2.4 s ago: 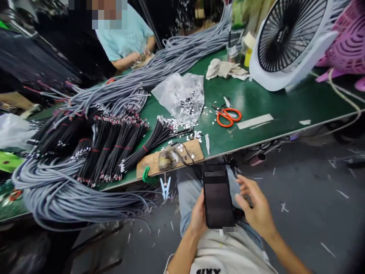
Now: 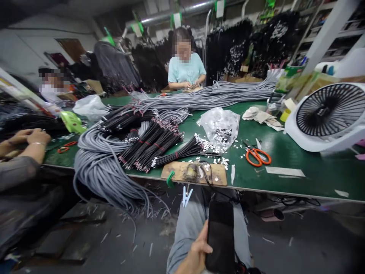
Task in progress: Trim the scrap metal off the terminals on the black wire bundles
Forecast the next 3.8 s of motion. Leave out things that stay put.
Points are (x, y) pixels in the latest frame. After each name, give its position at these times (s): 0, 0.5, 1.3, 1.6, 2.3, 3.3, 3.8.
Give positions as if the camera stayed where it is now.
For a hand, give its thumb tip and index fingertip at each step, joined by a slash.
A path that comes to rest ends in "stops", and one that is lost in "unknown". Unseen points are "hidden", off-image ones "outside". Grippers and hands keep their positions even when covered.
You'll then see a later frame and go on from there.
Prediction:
black smartphone: (220, 237) (223, 227) (221, 230) (222, 234) (223, 235) (220, 232) (220, 231)
left hand: (208, 255)/(216, 215) (212, 254)/(220, 212) (211, 257)/(216, 211) (209, 261)/(216, 213) (209, 265)/(218, 215) (209, 257)/(217, 214) (210, 256)/(218, 216)

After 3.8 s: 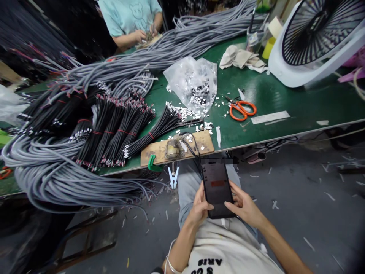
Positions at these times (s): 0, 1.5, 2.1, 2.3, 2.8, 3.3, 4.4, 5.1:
left hand: (212, 210)/(213, 178) (221, 205)/(215, 179) (218, 197)/(215, 180) (218, 202)/(216, 181) (217, 207)/(215, 180) (212, 192)/(213, 179) (213, 169)/(225, 172) (213, 169)/(222, 173)
right hand: (225, 201)/(224, 177) (228, 200)/(226, 178) (228, 200)/(226, 180) (229, 199)/(226, 179) (228, 195)/(224, 181) (227, 188)/(224, 184) (231, 193)/(228, 183) (229, 211)/(229, 182)

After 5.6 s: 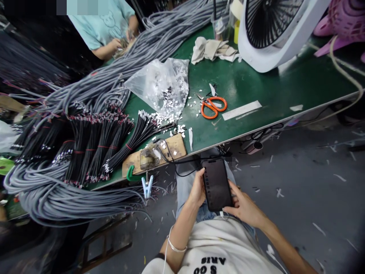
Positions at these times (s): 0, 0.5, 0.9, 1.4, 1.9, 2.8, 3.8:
black smartphone: (217, 185) (215, 186) (211, 191) (211, 192) (210, 192) (212, 198) (212, 201)
left hand: (205, 168)/(213, 171) (204, 179)/(212, 179) (197, 185)/(211, 184) (196, 186)/(212, 182) (195, 185)/(213, 179) (196, 192)/(213, 185) (194, 196)/(211, 193)
right hand: (225, 207)/(225, 178) (219, 201)/(222, 179) (222, 191)/(226, 171) (218, 214)/(224, 183) (224, 203)/(230, 181) (221, 184)/(222, 169) (216, 181)/(218, 167)

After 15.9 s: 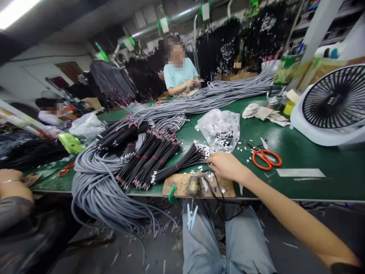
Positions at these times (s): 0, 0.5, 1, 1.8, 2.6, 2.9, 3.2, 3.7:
black metal tweezers: (213, 161) (206, 161) (212, 156) (214, 157) (220, 161) (220, 161) (216, 159) (241, 155)
right hand: (211, 166)/(208, 167) (209, 162)/(206, 162) (215, 155)/(214, 156) (216, 159)/(216, 161) (232, 158)/(232, 159) (234, 159)/(231, 160) (222, 162)/(221, 163) (251, 160)/(246, 156)

